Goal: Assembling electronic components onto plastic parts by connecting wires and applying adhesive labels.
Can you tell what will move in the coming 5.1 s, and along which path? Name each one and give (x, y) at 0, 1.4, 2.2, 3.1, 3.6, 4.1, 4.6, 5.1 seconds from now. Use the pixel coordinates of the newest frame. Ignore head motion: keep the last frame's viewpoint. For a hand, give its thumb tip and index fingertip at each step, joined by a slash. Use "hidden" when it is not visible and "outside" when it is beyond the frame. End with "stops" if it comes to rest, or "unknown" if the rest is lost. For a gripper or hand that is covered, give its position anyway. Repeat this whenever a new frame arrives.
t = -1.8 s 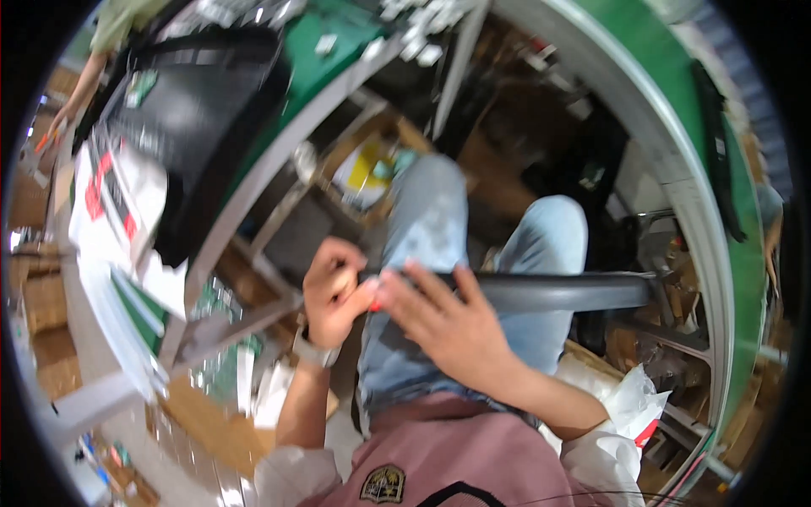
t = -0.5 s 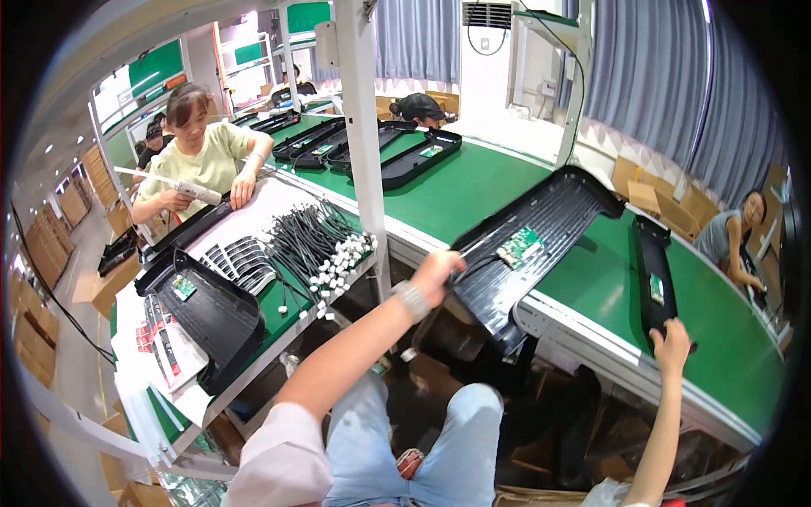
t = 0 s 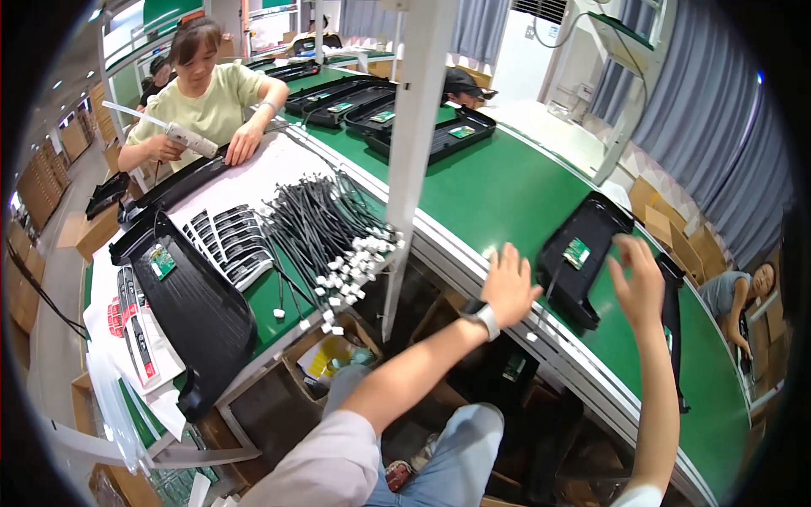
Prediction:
black plastic cover with circuit board: (672, 317) (687, 189) (407, 477) (404, 476) (408, 493) (408, 493) (408, 493) (404, 483)
black cable with white connectors: hidden hidden hidden (284, 217) (303, 422) outside (310, 502) (293, 470)
left hand: (548, 286)/(535, 255) (519, 333)/(518, 308) (321, 444)/(327, 434) (329, 449)/(329, 439) (336, 419)/(331, 405) (403, 492)/(423, 482) (367, 492)/(383, 477) (342, 477)/(343, 474)
right hand: (615, 264)/(622, 244) (705, 321)/(705, 305) (444, 424)/(438, 419) (334, 198)/(344, 198) (413, 345)/(406, 332) (443, 492)/(442, 475) (384, 491)/(395, 484) (389, 485)/(396, 476)

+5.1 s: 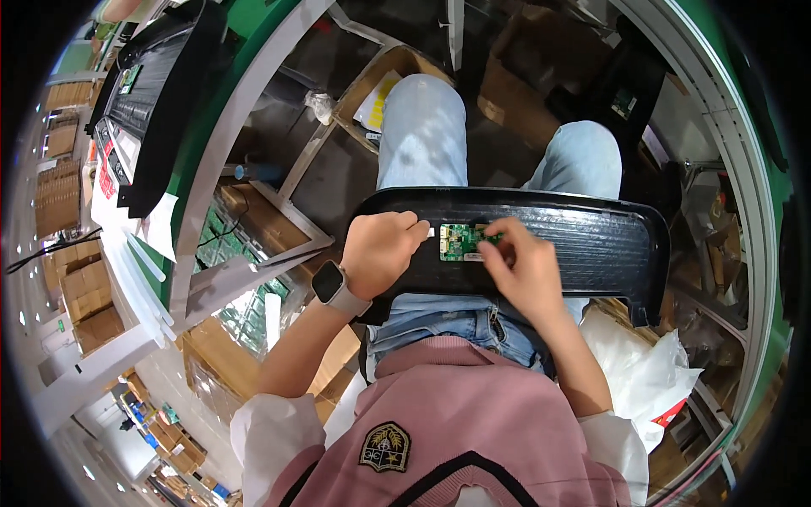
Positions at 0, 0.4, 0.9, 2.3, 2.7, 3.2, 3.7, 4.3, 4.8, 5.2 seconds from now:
black plastic cover with circuit board: (504, 243) (510, 244) (509, 246) (496, 240) (496, 240) (496, 240) (496, 240) (496, 240) (499, 243) (535, 214)
black cable with white connectors: (332, 247) (341, 241) (351, 212) (308, 236) (308, 236) (308, 236) (308, 236) (308, 236) (359, 200) hidden
sheet of warning labels: (114, 165) (114, 165) (114, 165) (83, 176) (113, 176) (163, 153) (172, 143) (112, 209) (128, 219) (128, 219)
black and red warning label: hidden hidden hidden hidden (162, 317) (200, 303) (214, 302) (206, 221) (537, 126) (601, 128)
left hand: (417, 243)/(417, 238) (422, 245)/(427, 237) (441, 243)/(453, 230) (85, 197)/(77, 174) (124, 272)/(103, 181) (156, 239)/(145, 156) (167, 224)/(162, 145) (118, 201)/(113, 192) (146, 255)/(120, 258) (412, 190)/(400, 188)
right hand: (484, 248)/(493, 232) (501, 236)/(511, 224) (500, 242)/(506, 230) (108, 207)/(66, 222) (140, 222)/(86, 232) (197, 210)/(143, 194) (211, 210)/(135, 187) (352, 142)/(343, 123) (580, 217)/(577, 154) (638, 227)/(649, 183)

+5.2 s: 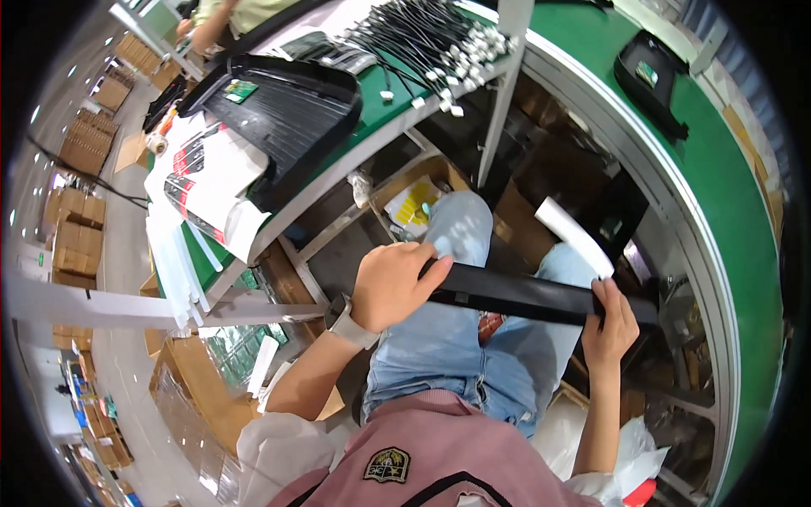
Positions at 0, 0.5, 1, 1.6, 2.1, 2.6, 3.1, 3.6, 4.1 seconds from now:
black plastic cover with circuit board: (520, 295) (504, 313) (486, 307) (481, 308) (479, 309) (480, 307) (496, 296) (523, 310) (754, 246)
black and red warning label: (574, 237) (478, 306) (444, 313) (445, 315) (442, 319) (441, 316) (441, 304) (449, 280) hidden
left hand: (437, 265)/(427, 263) (410, 285)/(423, 284) (409, 298)/(392, 302) (409, 298)/(389, 305) (408, 303)/(374, 306) (405, 296)/(376, 306) (398, 278)/(389, 287) (353, 251)/(356, 244) (427, 266)/(427, 266)
right hand: (599, 310)/(604, 273) (531, 324)/(538, 320) (494, 317)/(504, 319) (489, 319)/(501, 322) (486, 321)/(497, 325) (496, 319)/(511, 316) (507, 338)/(488, 302) (631, 347)/(635, 323) (747, 305)/(748, 303)

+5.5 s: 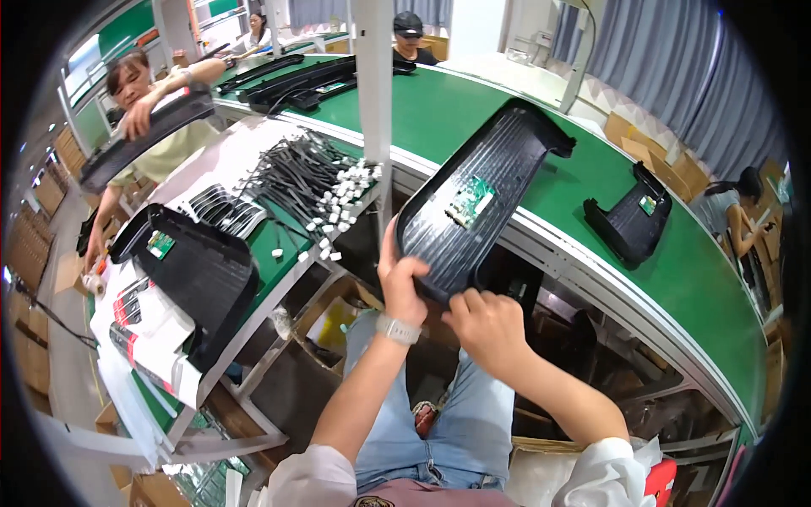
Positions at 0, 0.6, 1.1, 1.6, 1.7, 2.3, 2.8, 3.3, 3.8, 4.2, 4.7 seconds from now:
black plastic cover with circuit board: (475, 199) (408, 421) (411, 417) (411, 417) (411, 417) (411, 417) (411, 417) (411, 417) (411, 417) (414, 416) (410, 406)
sheet of warning labels: (142, 352) (142, 352) (142, 352) (140, 354) (128, 354) (203, 385) (217, 375) (216, 376) (133, 346) (143, 356) (157, 371)
black and red warning label: hidden hidden (135, 390) (137, 367) (133, 377) (199, 460) (215, 451) (218, 446) (209, 422) (405, 309) (444, 329)
left hand: (422, 263)/(409, 216) (310, 440)/(323, 402) (228, 434)/(218, 422) (148, 409)/(140, 397) (137, 394)/(134, 381) (205, 415)/(198, 396) (224, 407)/(221, 392) (212, 400)/(215, 391) (90, 350)/(104, 346) (114, 351)/(109, 352) (339, 410)/(320, 382)
right hand: (451, 320)/(463, 304) (491, 374)/(489, 363) (210, 400)/(185, 386) (159, 360)/(145, 338) (161, 376)/(150, 351) (209, 405)/(190, 399) (225, 399)/(210, 395) (230, 401)/(205, 388) (279, 401)/(272, 400) (443, 348)/(439, 319) (482, 368)/(466, 330)

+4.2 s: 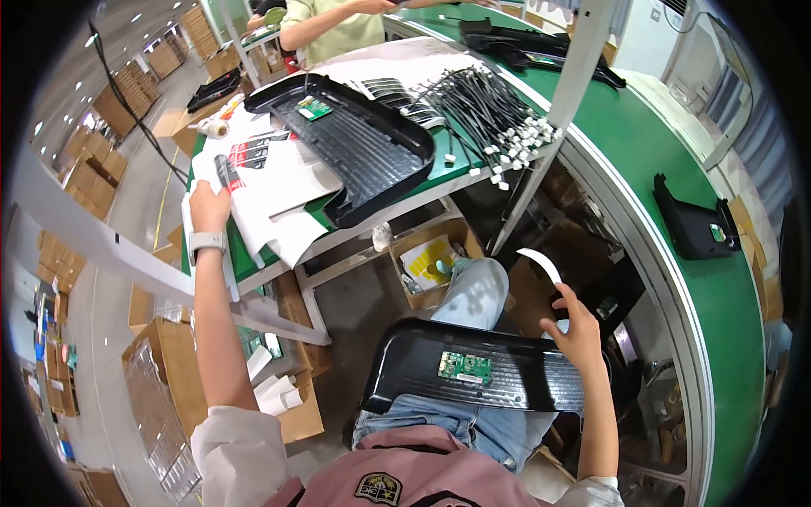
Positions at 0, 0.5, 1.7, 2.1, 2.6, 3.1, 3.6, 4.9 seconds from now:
black plastic cover with circuit board: (482, 370) (485, 358) (516, 340) (508, 345) (504, 362) (502, 362) (498, 365) (495, 375)
sheet of warning labels: (247, 203) (276, 204) stops
black and red warning label: (542, 262) (559, 300) (492, 307) (470, 305) (466, 316) (466, 317) (462, 319) hidden
left hand: (221, 184)/(214, 184) (450, 322)/(448, 287) (449, 290)/(448, 295) (438, 296)/(426, 300) (430, 307)/(420, 306) (429, 311)/(408, 307) (429, 310)/(405, 299) (441, 327)/(441, 320)
right hand: (548, 317)/(560, 288) (564, 354)/(572, 312) (528, 327)/(530, 327) (503, 325)/(508, 329) (497, 336)/(502, 339) (497, 336)/(501, 341) (495, 337)/(499, 341) (674, 464)/(666, 457)

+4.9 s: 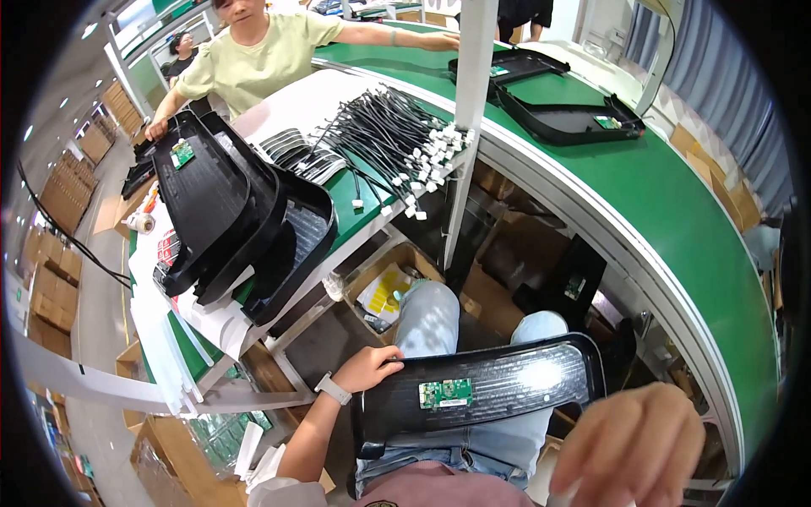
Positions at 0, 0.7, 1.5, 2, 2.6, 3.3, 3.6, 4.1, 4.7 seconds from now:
black plastic cover with circuit board: (475, 388) (480, 389) (464, 390) (472, 392) (478, 378) (480, 367) (470, 341) (489, 370) (483, 390)
black plastic cover with circuit board: (570, 122) (570, 122) (570, 122) (570, 122) (551, 97) (684, 195) (684, 195) (684, 195) (729, 290)
black plastic cover with circuit board: (511, 66) (511, 66) (511, 66) (511, 66) (511, 66) (511, 66) (443, 52) (577, 99) (672, 213)
left hand: (400, 368)/(399, 359) (399, 371)/(394, 362) (387, 369)/(378, 363) (392, 371)/(384, 365) (398, 367)/(388, 363) (406, 365)/(394, 361) (398, 356)/(392, 355) (408, 357)/(399, 353) (396, 363)/(388, 359)
right hand: outside outside/(685, 506) (686, 324)/(681, 339) (639, 273)/(644, 264) (532, 128)/(548, 118) (494, 95)/(499, 76) (436, 83)/(444, 75) (602, 134)/(610, 124) (721, 334)/(731, 322)

